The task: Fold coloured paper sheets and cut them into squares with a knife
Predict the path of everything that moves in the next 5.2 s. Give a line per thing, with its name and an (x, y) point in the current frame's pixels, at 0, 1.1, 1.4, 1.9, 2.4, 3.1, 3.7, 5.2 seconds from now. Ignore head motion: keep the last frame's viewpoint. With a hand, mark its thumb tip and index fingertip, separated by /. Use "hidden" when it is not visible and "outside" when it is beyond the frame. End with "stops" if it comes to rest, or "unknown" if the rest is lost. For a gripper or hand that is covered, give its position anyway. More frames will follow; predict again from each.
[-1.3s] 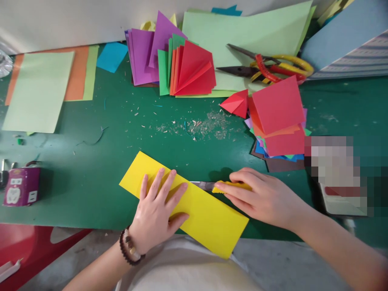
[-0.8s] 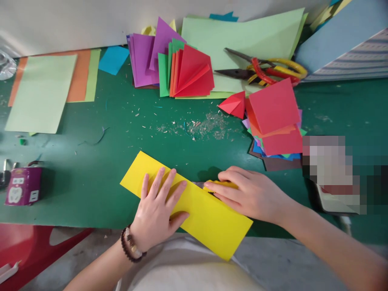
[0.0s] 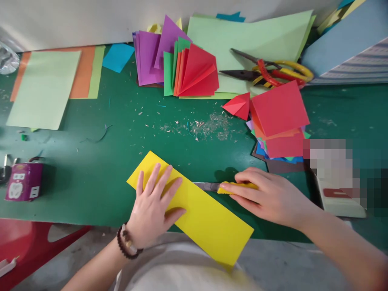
yellow-handled utility knife: (226, 188) (222, 183) (222, 184) (222, 181) (210, 179) (213, 179) (202, 178) (213, 178)
yellow paper strip: (190, 209) (199, 212) (196, 211) (197, 210) (198, 210) (196, 210) (200, 212) (211, 213)
left hand: (184, 208)/(183, 183) (181, 206)/(184, 187) (182, 206)/(185, 186) (181, 206)/(185, 186) (181, 206)/(176, 181) (181, 207)/(177, 182) (182, 208)/(175, 181) (174, 208)/(172, 182)
right hand: (235, 190)/(222, 186) (232, 185)/(219, 182) (233, 185)/(219, 183) (231, 182)/(217, 180) (216, 182)/(204, 180) (222, 180)/(209, 178) (208, 180)/(197, 177) (221, 180)/(208, 178)

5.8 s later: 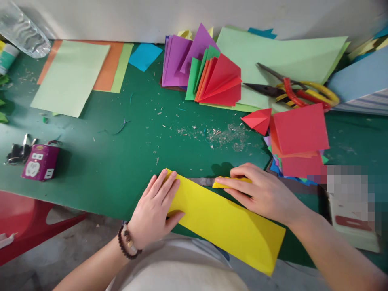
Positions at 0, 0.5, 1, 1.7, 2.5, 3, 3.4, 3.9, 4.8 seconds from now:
yellow-handled utility knife: (222, 182) (216, 185) (215, 183) (207, 183) (214, 183) (212, 180) (202, 180) (220, 167) (233, 144)
yellow paper strip: (218, 220) (220, 228) (221, 226) (219, 228) (221, 228) (220, 228) (220, 228) (220, 227) (194, 222)
left hand: (179, 210)/(180, 182) (172, 202)/(180, 183) (173, 203)/(180, 183) (164, 200)/(178, 187) (162, 206)/(174, 192) (162, 205)/(175, 191) (163, 206)/(175, 191) (172, 211)/(174, 190) (192, 246)/(199, 235)
right hand: (229, 185)/(215, 181) (222, 189)/(210, 186) (222, 187)/(209, 182) (211, 187)/(200, 181) (219, 187)/(208, 181) (217, 184)/(205, 178) (209, 183)/(197, 178) (225, 172)/(217, 161) (235, 149)/(240, 130)

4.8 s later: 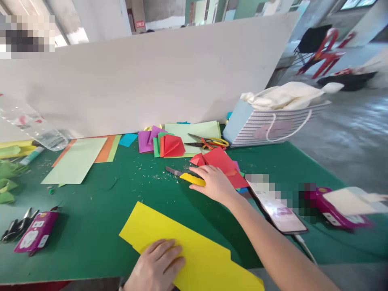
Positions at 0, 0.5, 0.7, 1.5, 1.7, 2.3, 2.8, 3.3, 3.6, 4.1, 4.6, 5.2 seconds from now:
yellow-handled utility knife: (190, 179) (203, 180) stops
yellow paper strip: (179, 247) (147, 187) (160, 193) (155, 186) (150, 184) (167, 183) (166, 207) (160, 204) (165, 196) (161, 195) (160, 198) (160, 212)
yellow paper strip: (233, 276) (156, 177) (169, 179) (169, 179) (166, 180) (151, 183) (158, 176) stops
left hand: (179, 269)/(186, 260) (144, 196)/(153, 190) (168, 201)/(163, 196) (160, 201)/(166, 196) (164, 204)/(167, 192) (158, 200)/(159, 198) (179, 234)/(172, 210) (180, 236)/(170, 203) (161, 211)/(167, 214) (161, 210)/(165, 214) (161, 213)/(165, 216) (179, 241)/(173, 238)
right hand: (193, 181)/(190, 170) (202, 168)/(197, 162) (199, 169)/(194, 163) (188, 194)/(182, 194) (184, 197)/(179, 195) (196, 178)/(193, 174) (199, 211)/(193, 209) (190, 207)/(183, 192) (194, 192)/(195, 202) (192, 193)/(192, 200) (194, 194)/(189, 200) (189, 210)/(186, 204)

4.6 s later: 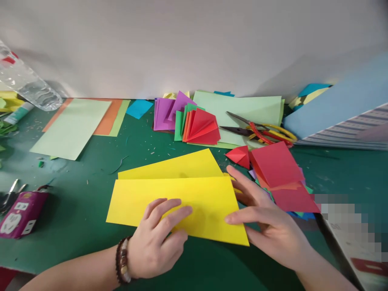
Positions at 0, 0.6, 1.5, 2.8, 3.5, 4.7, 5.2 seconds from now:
yellow paper strip: (177, 207) (176, 226) (169, 221) (166, 217) (166, 217) (166, 217) (163, 219)
left hand: (178, 231)/(184, 238) (206, 288)/(193, 272) (202, 256)/(217, 242) (193, 242)/(213, 232) (198, 248)/(212, 233) stops
right hand: (237, 215)/(232, 228) (227, 241)/(219, 226) (244, 232)/(231, 218) (239, 238)/(226, 228) (232, 233)/(219, 219) (230, 228)/(217, 216) (237, 231)/(225, 219)

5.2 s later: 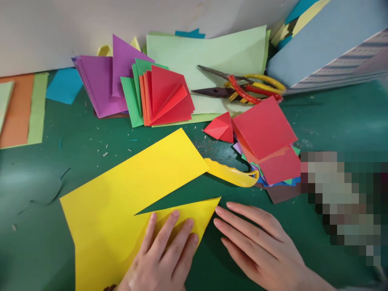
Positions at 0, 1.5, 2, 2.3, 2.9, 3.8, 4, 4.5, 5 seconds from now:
left hand: (187, 267)/(197, 238) (184, 265)/(197, 238) (191, 276)/(198, 237) (192, 276)/(201, 237) (191, 280)/(201, 238) (193, 273)/(198, 236) stops
right hand: (227, 235)/(212, 224) (223, 246)/(207, 239) (222, 237)/(207, 229) (211, 227)/(200, 222) (208, 229)/(202, 230) (218, 216)/(207, 212) (220, 212)/(209, 208) (211, 227)/(206, 231) (214, 212)/(213, 219)

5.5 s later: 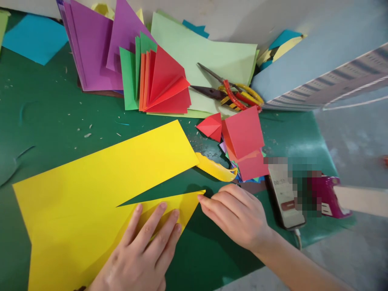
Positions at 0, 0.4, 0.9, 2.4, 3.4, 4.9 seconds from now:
left hand: (175, 265)/(183, 228) (175, 266)/(182, 229) (175, 263)/(182, 228) (172, 267)/(183, 228) (164, 254)/(176, 221) (169, 258)/(178, 222)
right hand: (203, 200)/(200, 201) (212, 185)/(212, 192) (209, 193)/(205, 191) (200, 213)/(194, 211) (188, 224)/(176, 214) (204, 215)/(196, 217)

